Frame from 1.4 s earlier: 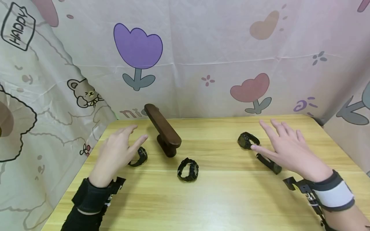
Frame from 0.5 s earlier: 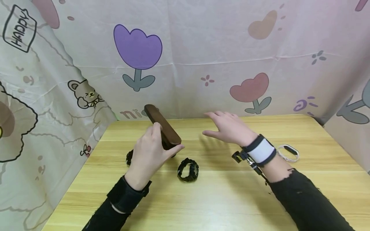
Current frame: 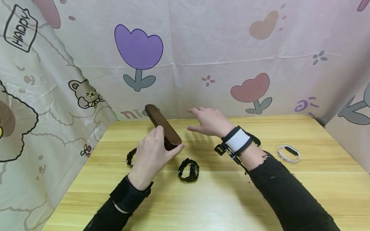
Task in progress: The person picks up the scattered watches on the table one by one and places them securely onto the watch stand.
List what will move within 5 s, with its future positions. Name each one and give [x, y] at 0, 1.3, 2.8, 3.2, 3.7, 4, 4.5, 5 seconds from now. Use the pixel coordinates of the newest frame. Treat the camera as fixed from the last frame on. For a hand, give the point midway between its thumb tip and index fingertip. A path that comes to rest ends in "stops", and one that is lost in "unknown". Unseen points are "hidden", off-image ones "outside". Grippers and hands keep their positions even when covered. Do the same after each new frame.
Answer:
dark wooden T-shaped watch stand: [164, 128] [165, 126] [162, 125] [162, 123] [165, 122] [169, 121] [178, 121] [191, 122]
left hand: [176, 145] [167, 146] [149, 142] [145, 138] [144, 132] [145, 129] [153, 125] [165, 122]
right hand: [190, 120] [170, 110] [174, 104] [180, 104] [187, 105] [194, 106] [207, 111] [223, 116]

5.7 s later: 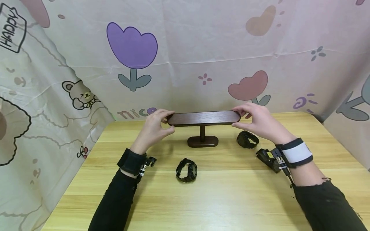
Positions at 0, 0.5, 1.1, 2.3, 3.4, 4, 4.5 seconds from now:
left hand: [175, 120] [178, 120] [176, 119] [187, 153] [190, 173] stops
right hand: [237, 118] [241, 118] [239, 118] [239, 120] [216, 157] [214, 162] [212, 164]

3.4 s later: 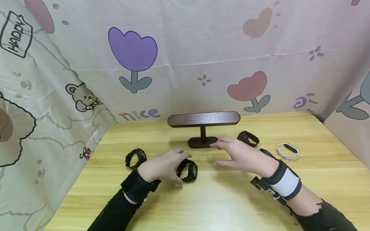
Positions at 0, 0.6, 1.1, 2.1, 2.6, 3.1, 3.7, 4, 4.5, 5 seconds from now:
chunky black sports watch: [187, 171] [188, 171] [188, 171] [191, 154] [194, 146] [198, 146] [202, 149] stops
left hand: [190, 173] [190, 174] [190, 174] [194, 156] [195, 148] [199, 149] [203, 151] stops
right hand: [216, 156] [213, 162] [212, 164] [211, 158] [209, 151] stops

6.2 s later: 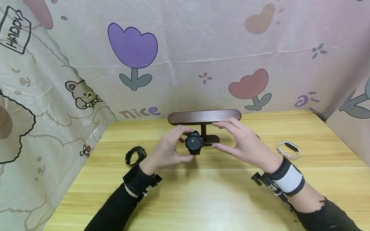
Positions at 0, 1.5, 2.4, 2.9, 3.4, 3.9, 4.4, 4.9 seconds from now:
chunky black sports watch: [194, 142] [165, 128] [161, 120] [167, 118] [175, 118] [180, 118] [186, 118] [193, 117]
left hand: [196, 145] [167, 131] [163, 123] [170, 120] [177, 121] [182, 121] [187, 121] [194, 121]
right hand: [217, 136] [237, 116] stops

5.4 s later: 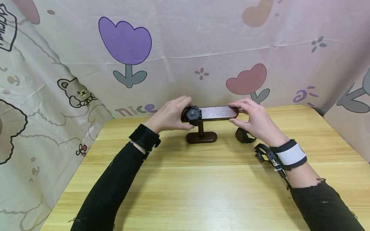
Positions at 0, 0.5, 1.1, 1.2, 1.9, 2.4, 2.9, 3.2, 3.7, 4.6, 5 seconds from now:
left hand: [194, 118] [195, 119] [195, 119] [195, 119] [193, 118] [182, 118] [172, 119] [164, 123] [151, 131] [138, 146] [137, 149]
right hand: [235, 113] [235, 113] [235, 113] [234, 113] [235, 112] [235, 110] [231, 113] [227, 116] [217, 124] [206, 141] [205, 145]

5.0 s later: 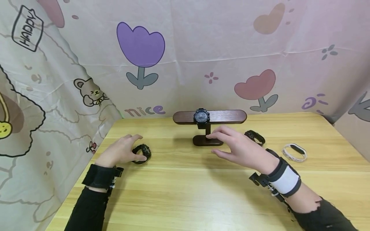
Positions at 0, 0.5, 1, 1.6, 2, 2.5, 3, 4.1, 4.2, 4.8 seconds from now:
chunky black sports watch: [141, 153] [141, 153] [142, 153] [144, 152] [149, 149] [159, 150] [173, 152] [187, 159] stops
left hand: [146, 149] [146, 151] [146, 154] [148, 153] [152, 152] [162, 152] [176, 155] [189, 163] stops
right hand: [213, 147] [210, 151] [209, 153] [208, 156] [208, 156] [206, 157] [204, 159] [200, 164] stops

